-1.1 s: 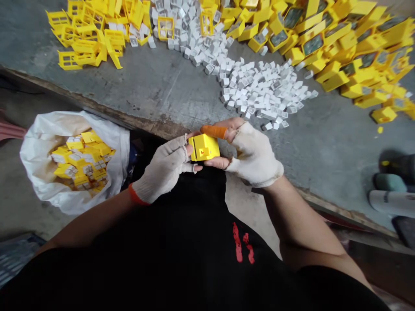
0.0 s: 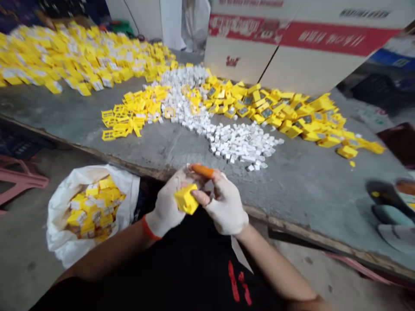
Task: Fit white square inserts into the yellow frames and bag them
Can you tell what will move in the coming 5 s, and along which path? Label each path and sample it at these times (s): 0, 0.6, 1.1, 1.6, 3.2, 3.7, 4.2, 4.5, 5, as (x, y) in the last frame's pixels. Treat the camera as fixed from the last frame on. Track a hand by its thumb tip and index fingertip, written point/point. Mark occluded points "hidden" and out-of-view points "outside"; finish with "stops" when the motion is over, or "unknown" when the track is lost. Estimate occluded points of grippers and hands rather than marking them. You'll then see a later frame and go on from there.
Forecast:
pile of yellow frames: (133, 112) (133, 112) (133, 112) (133, 116) (168, 111) (168, 111) (171, 106) (160, 120) (159, 122)
pile of white square inserts: (211, 125) (211, 125) (190, 116) hidden (212, 125) (208, 130) (216, 126) (207, 129) (207, 129)
pile of yellow housings: (285, 112) (285, 112) (285, 112) (285, 112) (255, 99) (263, 101) (272, 103) (281, 103) (277, 106)
right hand: (187, 195)/(182, 177) (156, 189)/(162, 181) (189, 104)/(191, 90) unknown

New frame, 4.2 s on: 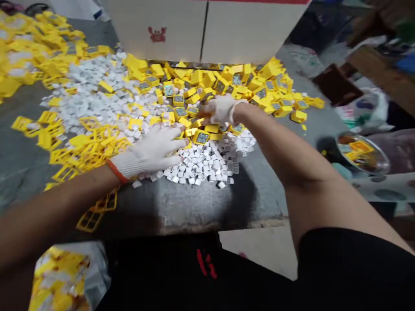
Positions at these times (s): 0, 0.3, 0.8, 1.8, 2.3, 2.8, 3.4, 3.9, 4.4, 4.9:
pile of yellow frames: (88, 155) (81, 182) (87, 173) (98, 179) stops
pile of white square inserts: (169, 147) (180, 169) stops
pile of yellow housings: (224, 95) (233, 98) (232, 96) (233, 109) stops
yellow four-pane frame: hidden hidden hidden hidden hidden hidden (155, 261) (163, 277) (152, 261) (157, 266)
white square insert: hidden hidden hidden hidden hidden hidden (172, 196) (170, 254) (150, 253) (155, 260)
white square insert: hidden hidden hidden hidden hidden hidden hidden (164, 225) (160, 261) (157, 294)
left hand: (180, 156)/(183, 152) (154, 209)/(158, 191) (141, 200)/(130, 176) (141, 277)/(149, 273) (163, 189)/(165, 189) (166, 171)/(161, 156) (146, 265)/(157, 248) (155, 286)/(162, 254) (151, 272)/(147, 244) (160, 277)/(150, 258)
right hand: (205, 124)/(201, 118) (187, 142)/(179, 130) (195, 141)/(188, 127) (182, 148)/(180, 148) (174, 182)/(178, 174) (198, 170)/(190, 164) (179, 199)/(179, 195) (174, 252)/(169, 241) (165, 250)/(165, 236) (166, 282)/(164, 262)

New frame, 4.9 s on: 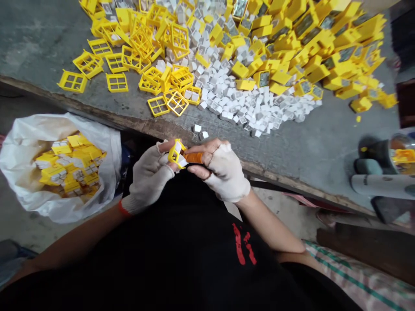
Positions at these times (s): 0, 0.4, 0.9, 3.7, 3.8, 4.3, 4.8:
yellow four-pane frame: (178, 155) (178, 155) (181, 155) (166, 152) (161, 152) (171, 147) (189, 151)
white square insert: (178, 148) (180, 149) (184, 151) (169, 148) (165, 147) (175, 143) (194, 148)
white square insert: (182, 161) (178, 160) (176, 160) (159, 155) (155, 153) (170, 146) (190, 155)
white square insert: (205, 135) (205, 135) (201, 145) hidden hidden hidden hidden
yellow plastic housing: hidden hidden hidden hidden hidden (241, 79) (217, 136)
left hand: (179, 162)/(174, 144) (182, 164)/(175, 148) (176, 149)/(182, 146) (160, 147)/(166, 145) (156, 146)/(162, 144) (169, 142)/(170, 139) (192, 148)/(188, 144)
right hand: (186, 166)/(180, 161) (183, 168)/(179, 169) (200, 148)/(195, 144) (174, 118)/(175, 93) (170, 120)/(170, 97) (248, 86)/(241, 78) (220, 138)/(216, 126)

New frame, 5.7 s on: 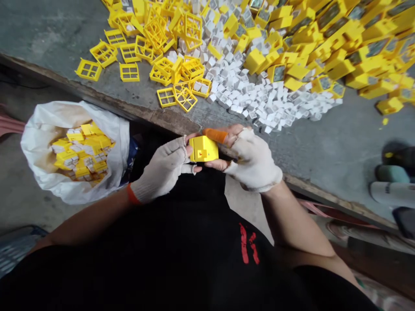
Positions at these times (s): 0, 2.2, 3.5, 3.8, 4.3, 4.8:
yellow four-pane frame: hidden (213, 138) (197, 141) (201, 146) (206, 158) (205, 146)
white square insert: hidden hidden hidden (256, 127) (208, 153) (210, 144)
left hand: (196, 145)/(199, 137) (222, 144)/(216, 127) (197, 132)/(197, 131) (205, 137)/(204, 137) (214, 146)/(209, 156) (209, 140)/(207, 141)
right hand: (204, 167)/(201, 140) (215, 155)/(219, 131) (257, 125)/(257, 119) (254, 129)/(251, 124) (223, 165)/(204, 161) (253, 132)/(243, 121)

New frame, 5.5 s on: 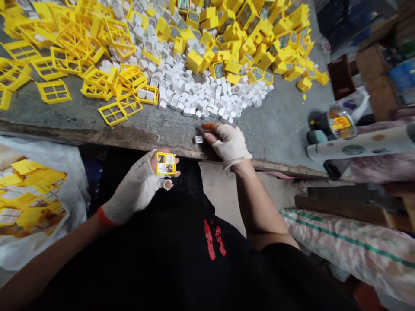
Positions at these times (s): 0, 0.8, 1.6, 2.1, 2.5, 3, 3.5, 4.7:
yellow four-pane frame: (166, 163) (166, 157) (162, 161) (161, 161) (161, 168) (137, 160) (143, 159) (153, 163)
white square insert: (170, 159) (170, 152) (166, 158) (166, 158) (165, 172) (141, 155) (147, 155) hidden
white square insert: (199, 139) (170, 161) (165, 167) (165, 167) (161, 175) (141, 164) (148, 163) hidden
white square insert: hidden hidden (184, 144) (181, 144) (160, 160) (134, 155) (139, 155) hidden
yellow plastic housing: hidden hidden hidden hidden hidden hidden (192, 61) (166, 159)
left hand: (163, 156)/(166, 153) (164, 149)/(166, 146) (157, 150)/(165, 151) (153, 149)/(163, 152) (157, 154)/(162, 162) (131, 151)/(138, 153) (142, 152)/(142, 152) (152, 155)/(155, 150)
right hand: (207, 136)/(201, 131) (183, 161)/(177, 152) (188, 141)/(180, 142) (180, 147)/(181, 146) (161, 165)/(158, 164) (153, 112)/(150, 96) (189, 54)/(196, 57) (165, 176)/(160, 148)

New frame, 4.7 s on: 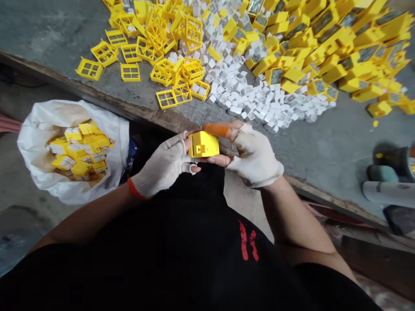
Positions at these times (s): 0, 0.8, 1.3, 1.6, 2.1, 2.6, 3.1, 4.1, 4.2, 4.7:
yellow four-pane frame: (193, 145) (193, 156) hidden hidden hidden hidden hidden hidden hidden hidden
yellow plastic housing: (206, 144) (195, 147) hidden hidden hidden hidden hidden hidden hidden hidden
yellow four-pane frame: (166, 98) (166, 98) (166, 98) (166, 98) (175, 103) (203, 143) (195, 139) (198, 143) (201, 138) (204, 139)
white square insert: hidden hidden hidden hidden hidden hidden (214, 122) (195, 144) (195, 140) (198, 137)
left hand: (197, 136)/(198, 135) (191, 159)/(194, 138) unknown

